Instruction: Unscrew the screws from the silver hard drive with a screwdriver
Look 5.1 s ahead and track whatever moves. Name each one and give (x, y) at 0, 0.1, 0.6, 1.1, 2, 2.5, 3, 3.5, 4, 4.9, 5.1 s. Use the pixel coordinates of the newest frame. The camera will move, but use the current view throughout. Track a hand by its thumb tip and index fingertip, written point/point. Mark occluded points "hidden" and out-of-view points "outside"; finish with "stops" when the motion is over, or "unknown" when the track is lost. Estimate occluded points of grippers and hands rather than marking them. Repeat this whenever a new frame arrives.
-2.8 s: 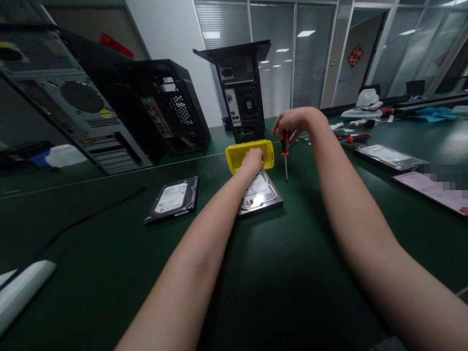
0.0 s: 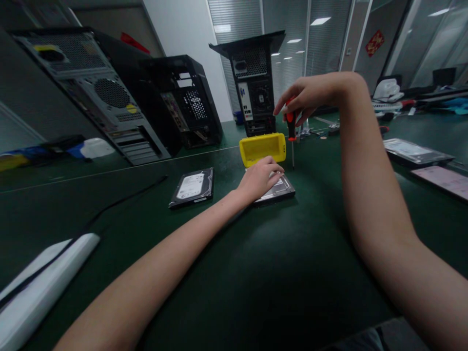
red and black screwdriver: (292, 136) (288, 136) (283, 140) (281, 139) (279, 141) stops
left hand: (282, 175)/(283, 173) (283, 175)/(283, 171) (285, 177)/(285, 172) (282, 175)/(285, 171) (284, 177)/(286, 171) (292, 186)/(287, 174) stops
right hand: (286, 114)/(275, 117) (284, 115)/(273, 118) (277, 119)/(268, 122) (273, 121)/(264, 123) (268, 126)/(266, 127) (265, 130)/(271, 127) (264, 121)/(265, 132) (265, 128)/(269, 133) (263, 132)/(270, 134) (265, 126)/(265, 135) (267, 124)/(265, 132)

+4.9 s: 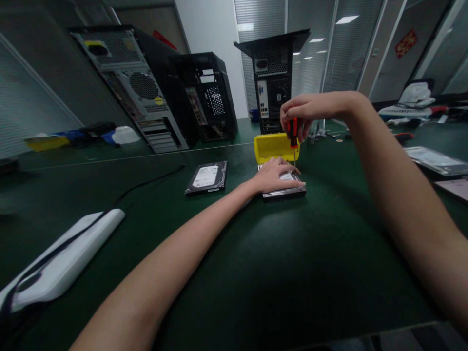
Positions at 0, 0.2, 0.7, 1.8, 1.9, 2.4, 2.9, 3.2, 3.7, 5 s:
left hand: (303, 185)/(299, 175) (303, 185)/(299, 175) (299, 173)/(298, 173) (280, 152)/(292, 164) (282, 153)/(293, 165) (283, 174)/(292, 175) (278, 172)/(285, 172) (279, 173)/(285, 172) (284, 176)/(290, 173) (302, 176)/(300, 173)
right hand: (282, 122)/(281, 131) (285, 120)/(281, 128) (286, 121)/(285, 125) (287, 128)/(284, 122) (287, 126)/(284, 122) (289, 123)/(289, 121) (287, 124)/(286, 121) (286, 124)/(285, 121) (287, 126)/(282, 117) (288, 118)/(281, 117)

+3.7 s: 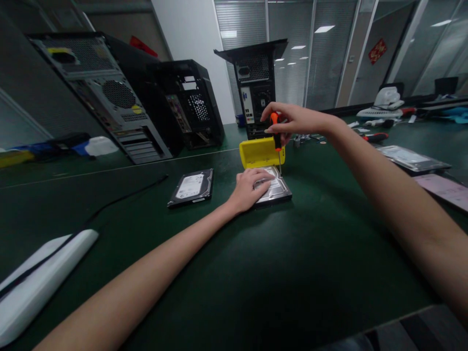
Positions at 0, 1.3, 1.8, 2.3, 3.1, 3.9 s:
left hand: (270, 183)/(276, 179) (288, 182)/(286, 178) stops

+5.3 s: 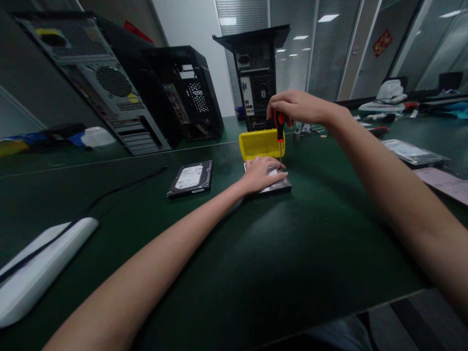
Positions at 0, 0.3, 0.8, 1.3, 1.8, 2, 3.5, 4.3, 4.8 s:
right hand: (270, 105)/(270, 121) (264, 112)/(261, 118) (260, 107)/(261, 122) (263, 110)/(265, 121) (266, 111)/(271, 122) (262, 118)/(261, 119) (257, 117)/(270, 121) (266, 106)/(263, 118) (267, 107)/(260, 106)

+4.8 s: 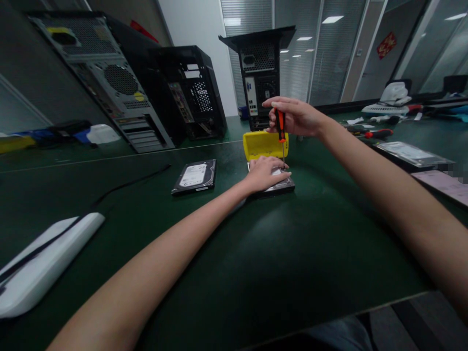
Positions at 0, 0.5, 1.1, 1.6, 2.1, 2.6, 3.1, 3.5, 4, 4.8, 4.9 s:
right hand: (273, 106)/(266, 105) (271, 107)/(275, 110) (277, 101)/(273, 111) (271, 105)/(268, 108) (275, 104)/(276, 111) (273, 107)/(279, 113) (273, 109)/(272, 115) (271, 115)/(269, 114) (274, 112)/(278, 117) (280, 107)/(279, 113) (280, 108)/(280, 113)

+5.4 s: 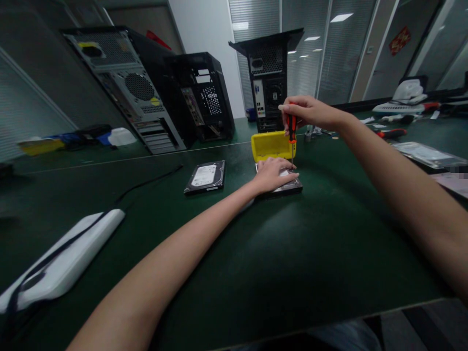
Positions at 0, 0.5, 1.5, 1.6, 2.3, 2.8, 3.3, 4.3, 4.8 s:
right hand: (282, 108)/(284, 119) (286, 107)/(285, 118) (278, 114)/(283, 122) (277, 115)/(282, 122) (277, 98)/(278, 127) (276, 108)/(272, 125) (284, 114)/(284, 117) (287, 110)/(286, 123) (286, 113)/(290, 121)

